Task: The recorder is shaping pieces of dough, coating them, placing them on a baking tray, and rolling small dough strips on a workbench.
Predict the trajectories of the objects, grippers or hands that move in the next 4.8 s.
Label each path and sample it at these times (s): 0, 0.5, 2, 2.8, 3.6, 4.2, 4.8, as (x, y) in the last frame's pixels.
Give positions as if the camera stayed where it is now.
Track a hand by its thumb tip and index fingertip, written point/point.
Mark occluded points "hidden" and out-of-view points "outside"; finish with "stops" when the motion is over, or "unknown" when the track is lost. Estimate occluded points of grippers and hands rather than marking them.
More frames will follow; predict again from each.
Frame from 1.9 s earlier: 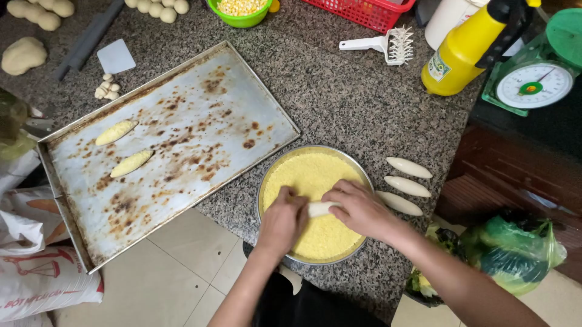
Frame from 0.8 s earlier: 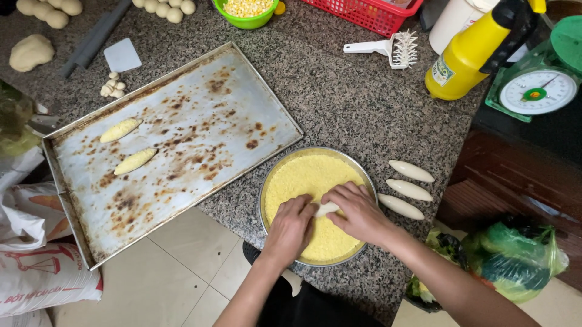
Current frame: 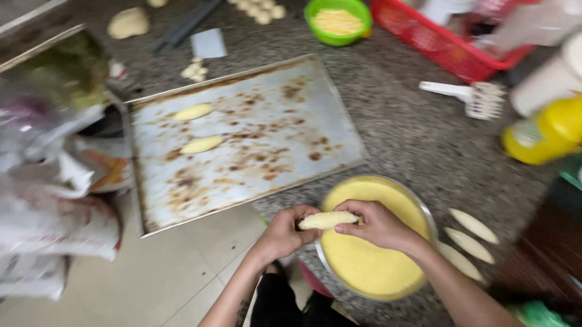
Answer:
oval dough piece: (327, 220) (212, 194) stops
oval dough piece: (473, 225) (473, 225) (473, 225) (470, 228) (406, 250) (398, 253) (399, 252)
left hand: (320, 233)/(321, 217) (193, 203)/(194, 188) (275, 195)/(269, 188) (400, 249)/(400, 231) (409, 239)/(407, 239) (397, 261)/(404, 250) (399, 259)/(404, 248)
right hand: (335, 230)/(334, 217) (214, 195)/(214, 182) (315, 181)/(326, 179) (487, 242)/(495, 224) (424, 270)/(421, 245) (413, 262)/(412, 250) (411, 262)/(409, 249)

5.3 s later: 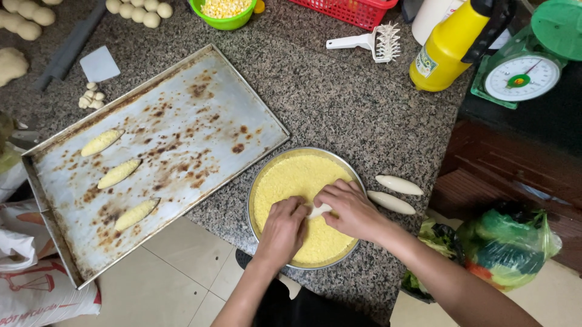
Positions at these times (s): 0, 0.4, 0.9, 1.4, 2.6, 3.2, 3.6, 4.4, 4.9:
oval dough piece: (319, 210) (321, 206) (236, 187) (168, 118) (173, 98) stops
oval dough piece: (399, 184) (399, 184) (399, 184) (399, 184) (399, 184) (399, 184) (398, 188) (344, 190) (320, 210)
left hand: (302, 223)/(308, 209) (310, 210)/(311, 204) (225, 199)/(226, 184) (153, 122)/(151, 112) (145, 112)/(147, 102) (262, 180)/(255, 176) (295, 210)/(298, 177) (317, 187)/(318, 178) (307, 217)/(306, 207)
right hand: (325, 216)/(320, 207) (325, 213)/(318, 202) (241, 194)/(237, 178) (172, 119)/(167, 108) (173, 86)/(170, 73) (291, 179)/(308, 175) (407, 187)/(407, 166) (345, 206)/(341, 186) (329, 214)/(328, 205)

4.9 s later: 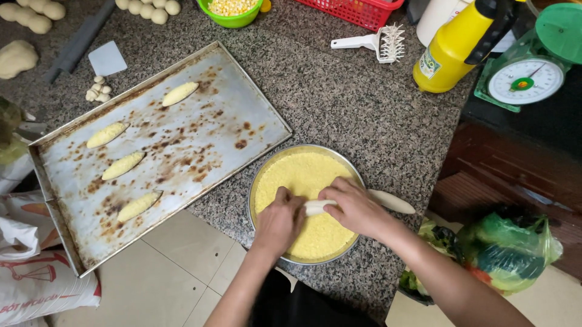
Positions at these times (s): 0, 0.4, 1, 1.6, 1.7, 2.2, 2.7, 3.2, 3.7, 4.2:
oval dough piece: (317, 207) (316, 209) (322, 211) (317, 209) (308, 207) (219, 161) (188, 122) stops
left hand: (304, 212)/(303, 203) (304, 212)/(306, 204) (309, 223)/(311, 210) (310, 211)/(311, 205) (304, 224)/(305, 199) (207, 173)/(205, 155) (172, 124)/(169, 113) (175, 120)/(172, 109) (180, 139)/(175, 132) (270, 195)/(278, 172)
right hand: (326, 211)/(325, 201) (325, 211)/(324, 204) (330, 220)/(330, 211) (327, 211)/(321, 204) (319, 220)/(313, 202) (224, 166)/(220, 152) (194, 120)/(188, 110) (197, 118)/(190, 107) (227, 119)/(233, 111) (309, 191)/(312, 171)

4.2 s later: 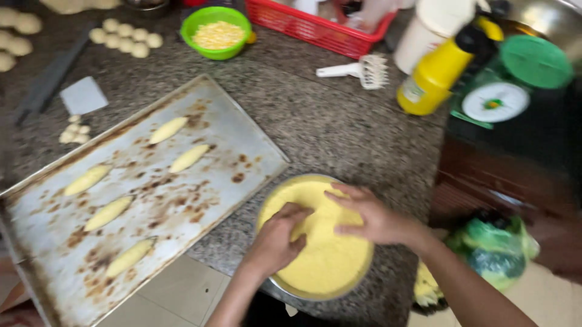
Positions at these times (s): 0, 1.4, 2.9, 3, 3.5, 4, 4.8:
oval dough piece: hidden (325, 216) (323, 214) (324, 219) (324, 217) (244, 199) (212, 189)
left hand: (304, 237)/(310, 212) (314, 218)/(314, 212) (320, 224)/(316, 212) (310, 213)/(315, 206) (321, 232)/(317, 215) (239, 215)/(231, 194) (207, 201)/(202, 187)
right hand: (338, 226)/(337, 205) (333, 223)/(327, 206) (332, 217)/(329, 208) (331, 207)/(326, 203) (337, 229)/(330, 214) (257, 204)/(250, 188) (225, 189)/(217, 178)

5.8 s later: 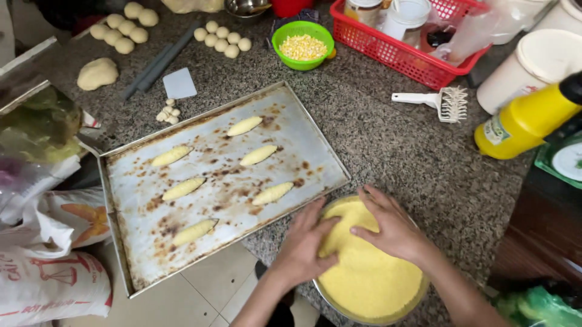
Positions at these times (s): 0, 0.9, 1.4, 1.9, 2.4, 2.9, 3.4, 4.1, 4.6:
oval dough piece: (194, 232) (194, 232) (177, 284) outside outside outside outside outside outside
oval dough piece: (244, 125) (244, 125) (248, 135) (390, 278) outside outside outside outside hidden
oval dough piece: (258, 154) (258, 154) (262, 177) outside outside outside outside outside hidden
oval dough piece: (273, 193) (273, 193) (268, 247) outside outside outside outside outside hidden
stained metal baking tray: (218, 184) (220, 198) (198, 207) outside outside outside outside outside outside
left hand: (335, 257)/(336, 219) (121, 220)/(133, 230) (86, 209)/(99, 204) (148, 255)/(164, 246) unknown
right hand: (355, 227)/(364, 206) (260, 253)/(261, 255) (216, 308)/(221, 303) outside outside outside outside outside outside

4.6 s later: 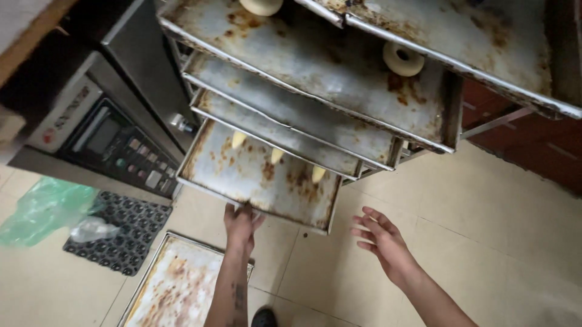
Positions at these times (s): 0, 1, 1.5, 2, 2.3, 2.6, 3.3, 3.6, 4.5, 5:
left hand: (248, 206)/(242, 197) outside outside outside outside outside unknown
right hand: (368, 218)/(363, 210) outside outside unknown

